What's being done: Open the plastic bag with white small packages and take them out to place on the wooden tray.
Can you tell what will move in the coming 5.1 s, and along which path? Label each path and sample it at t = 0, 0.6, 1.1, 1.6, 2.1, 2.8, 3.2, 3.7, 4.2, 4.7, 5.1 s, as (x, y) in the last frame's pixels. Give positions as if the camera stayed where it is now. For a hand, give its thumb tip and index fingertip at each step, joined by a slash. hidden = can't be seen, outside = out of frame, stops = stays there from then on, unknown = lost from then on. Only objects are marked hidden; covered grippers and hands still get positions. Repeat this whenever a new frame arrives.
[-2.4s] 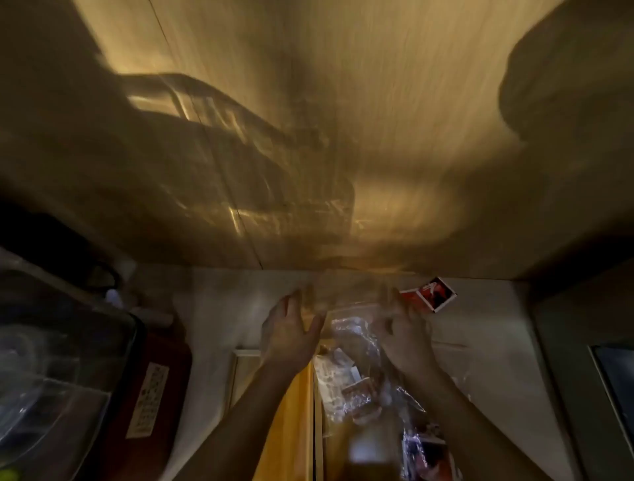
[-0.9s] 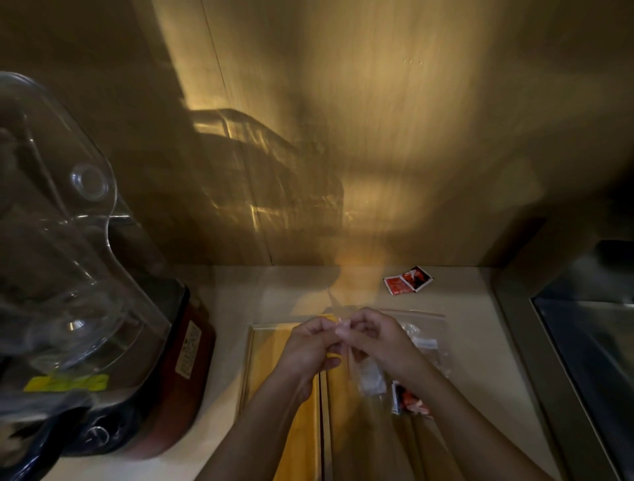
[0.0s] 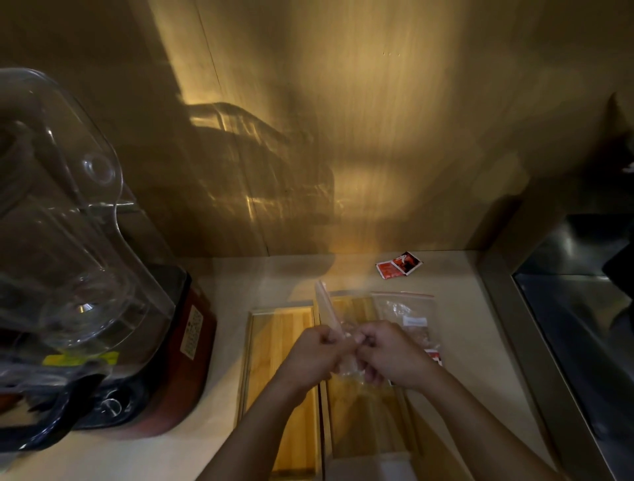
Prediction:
clear zip bag: (345, 342) (344, 342) (341, 343) (349, 356) (354, 357) (349, 336) (349, 349) (351, 374) (343, 369) (332, 363) (345, 363)
bunch of white and brown packets: (352, 365) (355, 368) (352, 365) (349, 366) (352, 357) (346, 346) (347, 367) (348, 394) (347, 409) (347, 403) (346, 394)
left hand: (359, 333)/(348, 348) (341, 353)/(335, 364) (337, 339)/(333, 351) (337, 356)/(342, 339) (337, 331)/(327, 346) (370, 366)/(355, 353) (310, 358)/(329, 341) (329, 362)/(309, 371) (318, 319)/(306, 302) (365, 445)/(303, 364) (330, 397)/(318, 381)
right hand: (350, 343)/(349, 354) (346, 345)/(361, 350) (339, 337)/(349, 354) (350, 351)/(341, 342) (356, 322)/(363, 340) (365, 320)/(357, 283) (368, 303)/(363, 310) (387, 343)/(384, 350) (359, 299)/(360, 304) (361, 421)/(357, 353) (373, 404)/(363, 367)

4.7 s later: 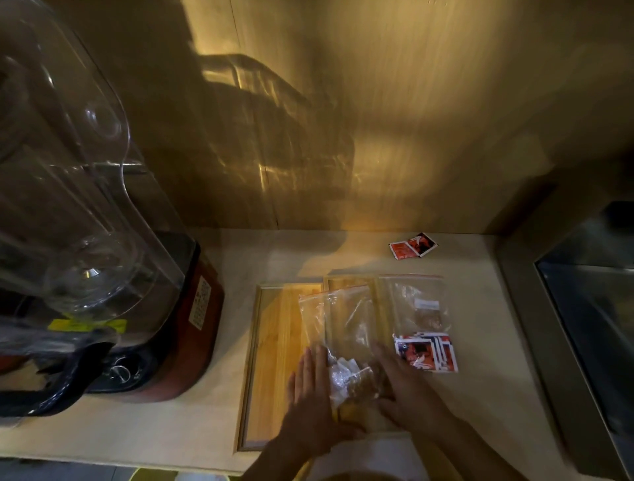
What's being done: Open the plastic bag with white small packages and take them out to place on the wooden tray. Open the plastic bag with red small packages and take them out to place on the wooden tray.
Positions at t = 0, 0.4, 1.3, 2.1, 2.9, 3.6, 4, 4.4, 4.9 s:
clear zip bag: (343, 342) (354, 344) (358, 349) (368, 360) (520, 331) (513, 359) (493, 350) stops
clear zip bag: (421, 322) (421, 322) (421, 322) (421, 322) (421, 322) (421, 322) (430, 319) (429, 316) (435, 289)
bunch of white and brown packets: (352, 380) (351, 371) (355, 327) (361, 347) (355, 344) stops
bunch of red packets: (426, 352) (426, 352) (426, 352) (426, 352) (426, 352) (426, 352) (431, 351) (429, 350) (437, 320)
left hand: (375, 425)/(312, 341) (339, 375)/(328, 359) (337, 342)/(340, 349) (341, 302)/(340, 312) (447, 284)/(451, 294) (450, 358)/(448, 363) (404, 316)/(386, 310) (407, 320)/(398, 321) (411, 300)/(402, 291)
right hand: (369, 400)/(368, 333) (382, 384)/(373, 347) (390, 342)/(377, 328) (398, 310)/(391, 319) (518, 301)/(506, 301) (509, 401)/(507, 403) (456, 301)/(452, 297) (438, 283)/(449, 280) (443, 256)/(445, 262)

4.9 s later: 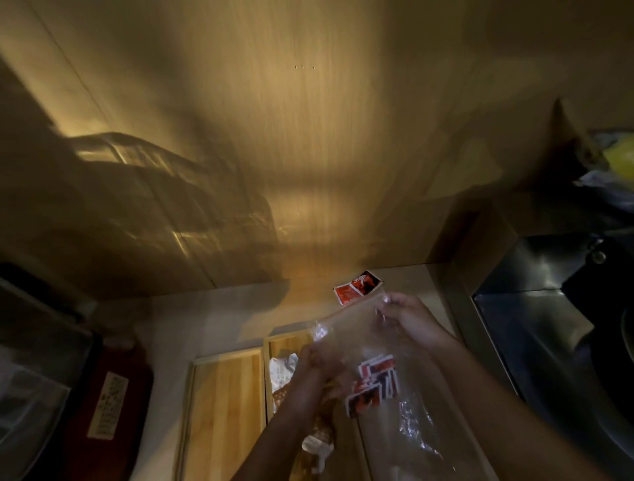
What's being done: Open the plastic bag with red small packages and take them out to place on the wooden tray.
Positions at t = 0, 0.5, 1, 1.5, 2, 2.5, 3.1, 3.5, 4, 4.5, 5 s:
clear zip bag: (362, 355) (329, 364) (238, 425) (164, 460) outside (187, 477) (187, 464) (203, 448) (200, 455) (203, 448) (214, 450)
bunch of red packets: (371, 387) (336, 393) (247, 455) outside outside outside outside outside outside (192, 478) (197, 470)
left hand: (346, 362)/(340, 350) (326, 349)/(327, 358) (222, 387)/(231, 394) (172, 411)/(163, 437) (187, 420)/(180, 448) (189, 433)/(182, 456) (190, 456)/(194, 473) (217, 457)/(226, 455) (208, 462)/(215, 461) (224, 460)/(223, 470) (215, 459)/(224, 470)
right hand: (376, 306)/(377, 315) (292, 308)/(310, 316) (211, 353)/(206, 344) (161, 451)/(168, 431) (181, 447)/(184, 469) (188, 467)/outside (189, 476)/(183, 480) (213, 454)/(205, 439) (206, 456)/(206, 459) (219, 443)/(214, 471) (231, 439)/(221, 462)

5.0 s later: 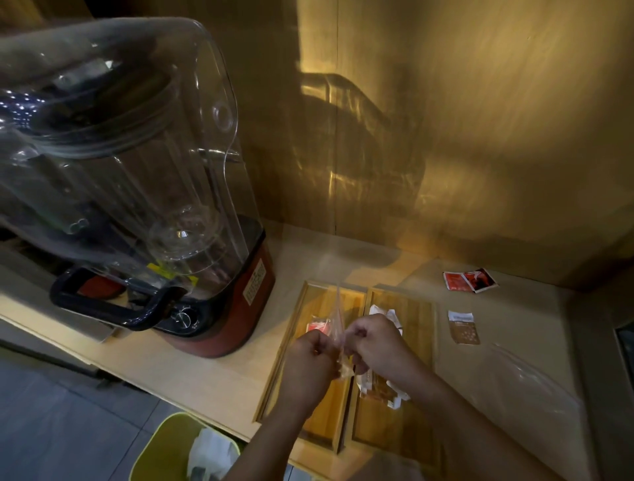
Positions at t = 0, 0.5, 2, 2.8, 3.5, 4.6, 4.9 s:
clear zip bag: (335, 337) (324, 351) (316, 344) (312, 347) (321, 342) (312, 341) (314, 338)
bunch of red packets: (325, 342) (322, 352) (316, 354) (327, 387) (325, 371) (324, 339) (322, 366)
left hand: (332, 345)/(340, 354) (300, 355)/(300, 338) (289, 348)/(289, 352) (319, 358)/(270, 309) (291, 378)/(298, 368) (277, 298)/(279, 310) (286, 283)/(286, 296)
right hand: (346, 338)/(338, 348) (336, 349)/(341, 351) (348, 318)/(352, 324) (316, 363)/(325, 314) (347, 393)/(341, 388) (330, 304)/(328, 315) (336, 289)/(335, 303)

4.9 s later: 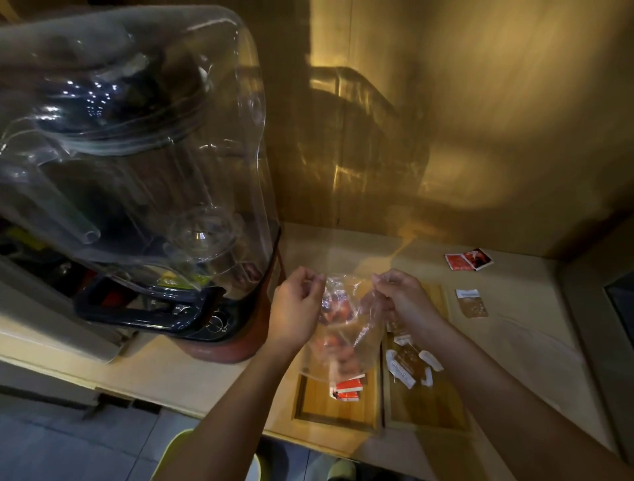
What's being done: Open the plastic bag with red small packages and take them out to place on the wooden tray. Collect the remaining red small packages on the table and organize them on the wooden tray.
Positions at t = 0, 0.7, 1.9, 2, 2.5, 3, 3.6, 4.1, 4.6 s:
clear zip bag: (344, 327) (495, 264) (505, 339) stops
bunch of red packets: (342, 357) (333, 327) stops
single white and brown packet: (471, 303) (471, 303) (471, 303) (471, 303) (471, 292) (471, 281) (407, 268) (398, 332) (400, 339)
red and black packet: (477, 259) (477, 259) (477, 259) (477, 259) (475, 260) (475, 267) (464, 251) (451, 293) (407, 312)
left hand: (323, 274)/(323, 287) (493, 281)/(494, 292) (473, 294)/(472, 296) (471, 287)/(465, 282) (473, 296)/(456, 285) (481, 273)/(475, 276) (404, 262)/(401, 260) (397, 329)/(386, 333) (364, 336)/(339, 320)
right hand: (370, 276)/(372, 289) (547, 285)/(531, 293) (506, 278)/(505, 278) (503, 267)/(501, 264) (470, 262)/(486, 253) (472, 267)/(480, 258) (464, 243)/(468, 242) (451, 283)/(454, 282) (406, 299)/(408, 300)

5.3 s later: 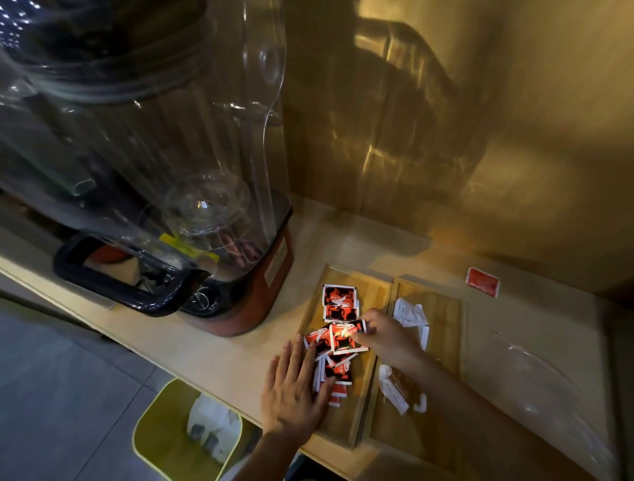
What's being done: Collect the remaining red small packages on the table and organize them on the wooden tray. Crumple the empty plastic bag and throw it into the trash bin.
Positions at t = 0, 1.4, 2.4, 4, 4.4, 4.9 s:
clear zip bag: (540, 407) (540, 407) (540, 407) (540, 407) (541, 435) (557, 397)
clear zip bag: (525, 387) (525, 387) (525, 387) (525, 387) (519, 390) (520, 353)
small red packet: (482, 282) (465, 273) (343, 325) hidden hidden hidden
left hand: (333, 373)/(312, 333) (336, 371)/(312, 334) (330, 373)/(311, 332) (493, 438)/(465, 413) (516, 426)/(502, 382) (523, 371)/(527, 394)
right hand: (351, 332)/(355, 323) (456, 273)/(458, 277) (341, 330)/(346, 316) (569, 450)/(582, 466) (528, 423)/(579, 418) (559, 405)/(610, 375)

